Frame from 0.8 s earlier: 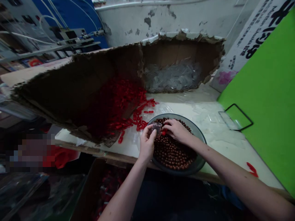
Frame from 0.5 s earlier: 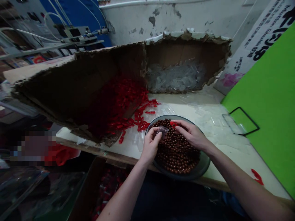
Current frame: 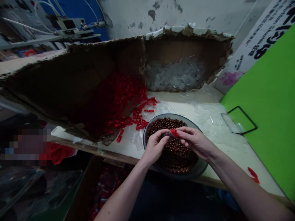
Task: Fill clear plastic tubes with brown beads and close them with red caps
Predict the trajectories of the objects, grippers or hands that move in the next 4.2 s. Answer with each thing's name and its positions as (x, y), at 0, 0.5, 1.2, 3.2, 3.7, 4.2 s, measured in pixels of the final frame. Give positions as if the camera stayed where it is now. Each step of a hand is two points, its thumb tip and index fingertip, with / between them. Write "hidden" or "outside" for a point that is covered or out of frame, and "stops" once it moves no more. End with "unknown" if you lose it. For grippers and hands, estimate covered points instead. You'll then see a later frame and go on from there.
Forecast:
clear plastic tube: (167, 135) (168, 138) (175, 146) hidden hidden hidden
red cap: (174, 133) (172, 132) (181, 144) hidden hidden hidden
left hand: (169, 136)/(172, 132) (169, 135)/(171, 132) (178, 145)/(179, 144) unknown
right hand: (177, 132)/(173, 131) (175, 133)/(172, 129) (186, 119)/(174, 121) (192, 141)/(187, 133) (197, 135)/(196, 133) (198, 136)/(197, 133)

